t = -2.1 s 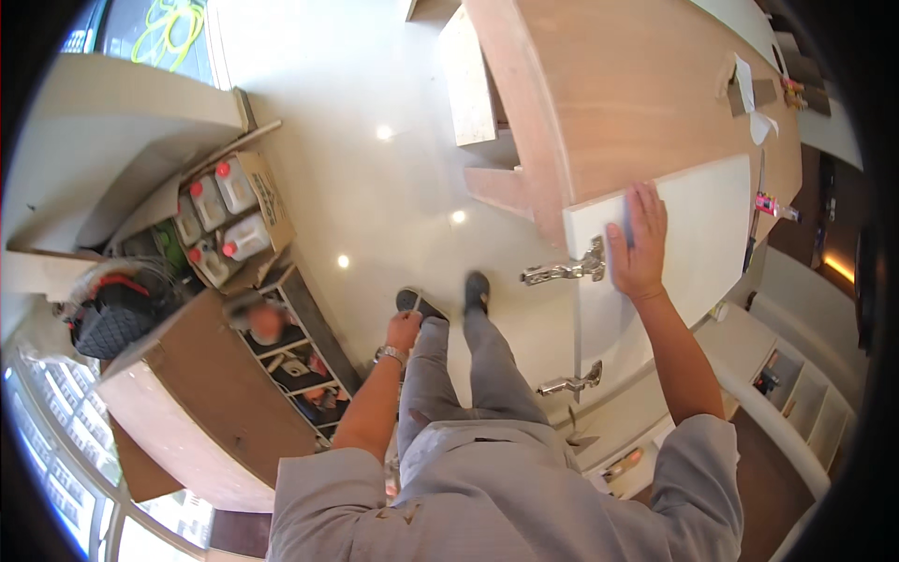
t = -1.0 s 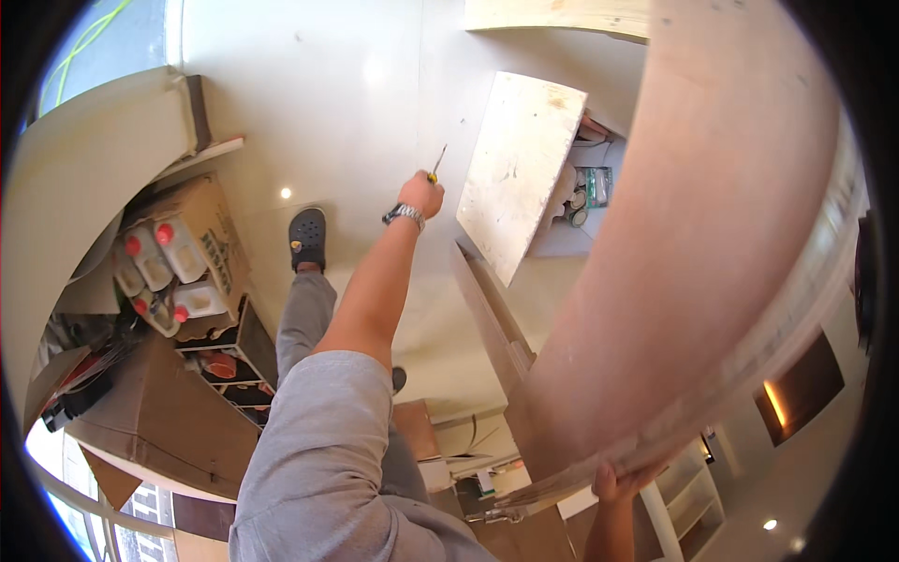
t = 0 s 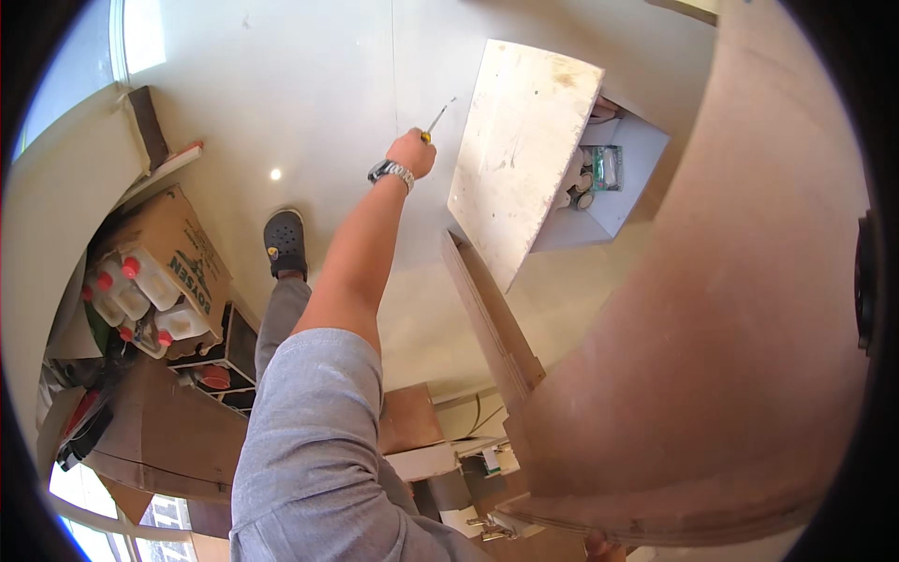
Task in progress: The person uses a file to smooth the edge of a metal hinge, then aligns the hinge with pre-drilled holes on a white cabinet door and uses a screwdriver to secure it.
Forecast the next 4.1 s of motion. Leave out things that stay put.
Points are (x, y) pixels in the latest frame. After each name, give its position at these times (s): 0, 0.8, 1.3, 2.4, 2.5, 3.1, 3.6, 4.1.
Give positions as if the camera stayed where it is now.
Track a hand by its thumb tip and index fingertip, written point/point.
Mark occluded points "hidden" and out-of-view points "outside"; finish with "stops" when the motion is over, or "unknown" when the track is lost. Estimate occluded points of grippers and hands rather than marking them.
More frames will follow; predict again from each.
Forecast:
yellow and black screwdriver: (428, 132) (433, 122) (420, 127) (417, 139) (416, 138) (443, 102) (444, 105) (370, 322)
small dark screw: (454, 98) (454, 98) (454, 98) (454, 98) (454, 98) (466, 71) (466, 82) (299, 504)
left hand: (429, 144)/(420, 140) (434, 134)/(424, 130) (419, 139)/(410, 132) (418, 150)/(409, 142) (418, 150)/(409, 142) (445, 120)/(442, 115) (439, 115)/(437, 114) (417, 342)/(418, 331)

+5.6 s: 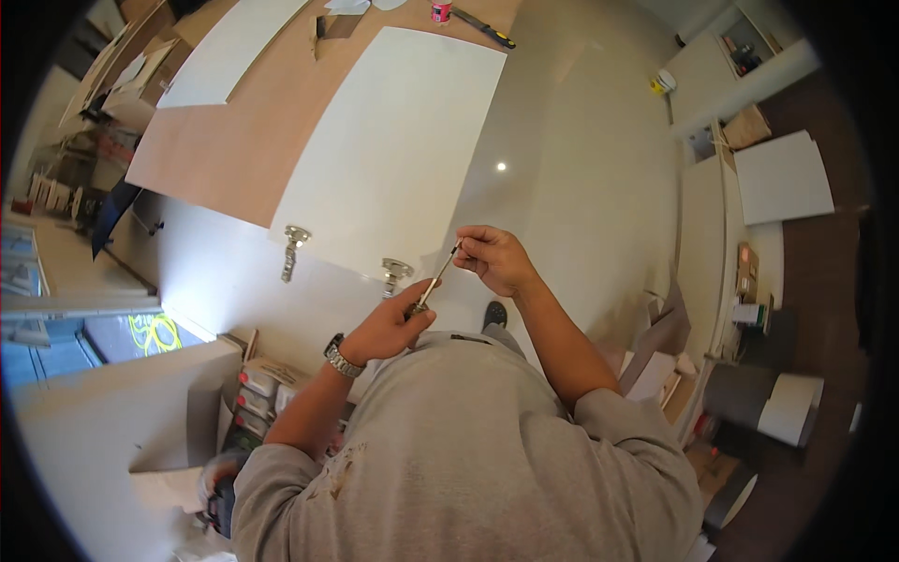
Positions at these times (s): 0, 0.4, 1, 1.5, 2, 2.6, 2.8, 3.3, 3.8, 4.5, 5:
yellow and black screwdriver: (426, 295) (471, 323) (389, 326) hidden hidden (389, 282) (396, 278) (398, 275) (399, 272) hidden hidden
small dark screw: (459, 244) (502, 278) hidden hidden hidden hidden hidden hidden hidden hidden hidden
left hand: (431, 318)/(439, 287) (475, 343)/(472, 314) (392, 331)/(385, 330) (398, 279)/(391, 287) (400, 282)/(395, 298) (397, 286)/(387, 296) (396, 280)/(384, 288) (407, 265)/(390, 263) (411, 257)/(408, 259) (408, 275)/(410, 272) (412, 273)/(418, 265)
right hand: (465, 240)/(457, 237) (500, 271)/(498, 270) (418, 281)/(409, 282) (408, 278)/(397, 282) (399, 250)/(384, 251) (403, 298)/(394, 302) (402, 295)/(394, 294) (405, 263)/(397, 272) (414, 270)/(402, 250) (410, 280)/(415, 266) (424, 270)/(426, 263)

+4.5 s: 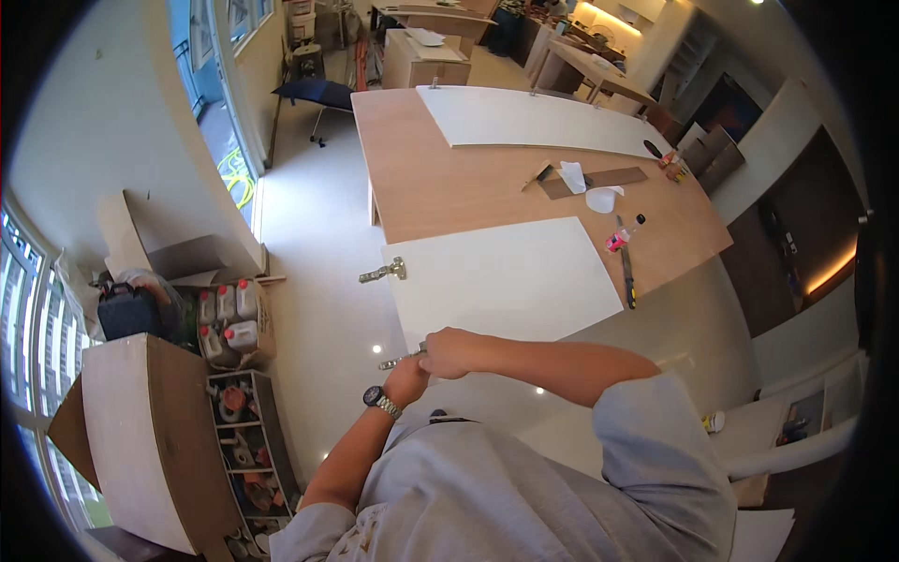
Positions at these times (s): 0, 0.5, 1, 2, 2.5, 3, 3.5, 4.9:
left hand: (427, 366)/(430, 366) (430, 368)/(438, 369) (446, 374)/(454, 375) (449, 376)/(456, 378) (449, 376)/(456, 379) (448, 378)/(456, 380) (451, 376)/(458, 378) (446, 381)/(447, 402)
right hand: (431, 366)/(441, 363) (446, 370)/(450, 369) (450, 367)/(459, 372) (454, 366)/(463, 377) (460, 376)/(473, 375) (456, 372)/(467, 369) stops

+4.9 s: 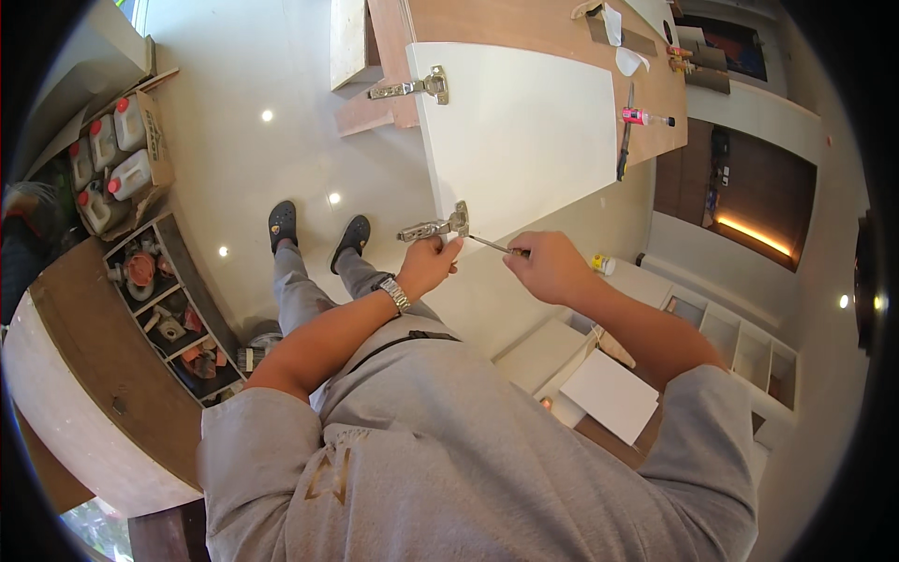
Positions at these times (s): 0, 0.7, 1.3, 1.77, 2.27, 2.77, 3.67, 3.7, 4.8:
yellow and black screwdriver: (507, 250) (513, 246) (514, 245) (508, 251) (512, 247) (497, 264) (448, 252) (451, 251) (463, 262)
left hand: (462, 241)/(454, 260) (466, 237)/(450, 255) (466, 236)/(451, 253) (466, 238)/(451, 256) (438, 270)/(423, 260) (508, 273)/(494, 246) (456, 286)/(441, 272) (460, 282)/(444, 267) (471, 272)/(466, 279)
right hand: (510, 259)/(516, 256) (517, 255)/(513, 250) (518, 258)/(514, 251) (523, 273)/(518, 252) (510, 237)/(505, 232) (487, 247)/(481, 221) (554, 130)/(563, 116) (553, 130)/(563, 116) unknown

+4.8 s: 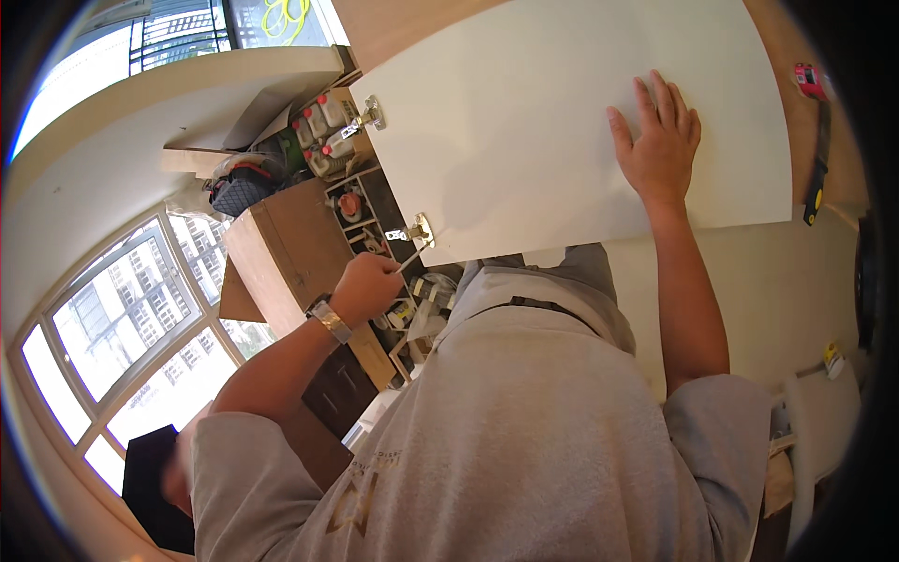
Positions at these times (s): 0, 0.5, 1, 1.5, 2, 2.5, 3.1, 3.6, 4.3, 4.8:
left hand: (399, 279)/(401, 283) (387, 285)/(391, 267) (397, 282)/(399, 282) (394, 282)/(400, 275) (394, 266)/(400, 273) (398, 287)/(390, 291) (399, 275)/(410, 266) (398, 268)/(407, 264) (396, 274)/(399, 278) (392, 270)/(398, 275)

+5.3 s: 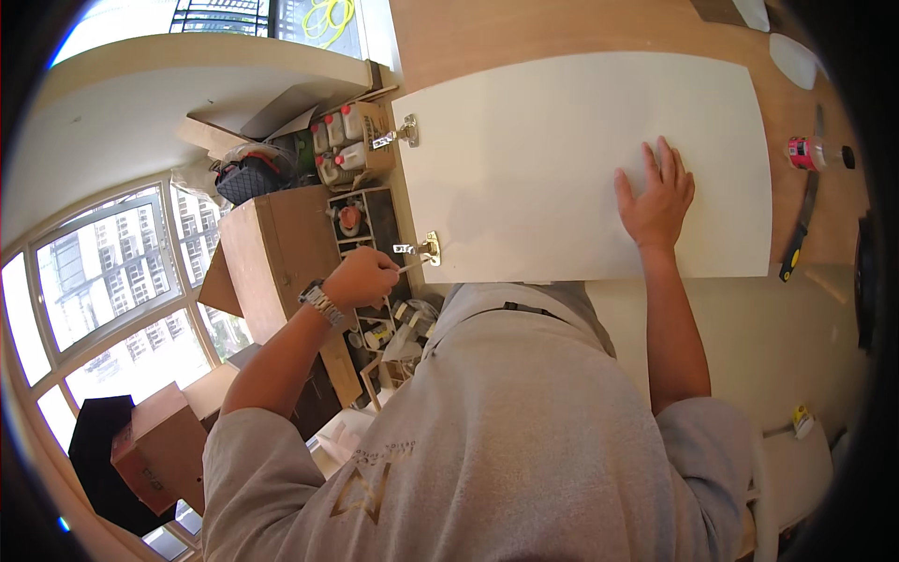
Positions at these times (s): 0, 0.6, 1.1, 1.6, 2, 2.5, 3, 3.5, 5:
yellow and black screwdriver: (399, 270) (391, 254) (404, 244) (399, 251) (401, 253) (405, 249) (397, 252) (396, 245) (398, 253)
left hand: (393, 273)/(395, 277) (389, 263)/(391, 262) (396, 251)/(395, 246) (394, 258)/(400, 261) (388, 266)/(392, 254) (395, 269)/(396, 259) (398, 253)/(405, 251) (393, 258)/(392, 256) (395, 258)/(406, 257)

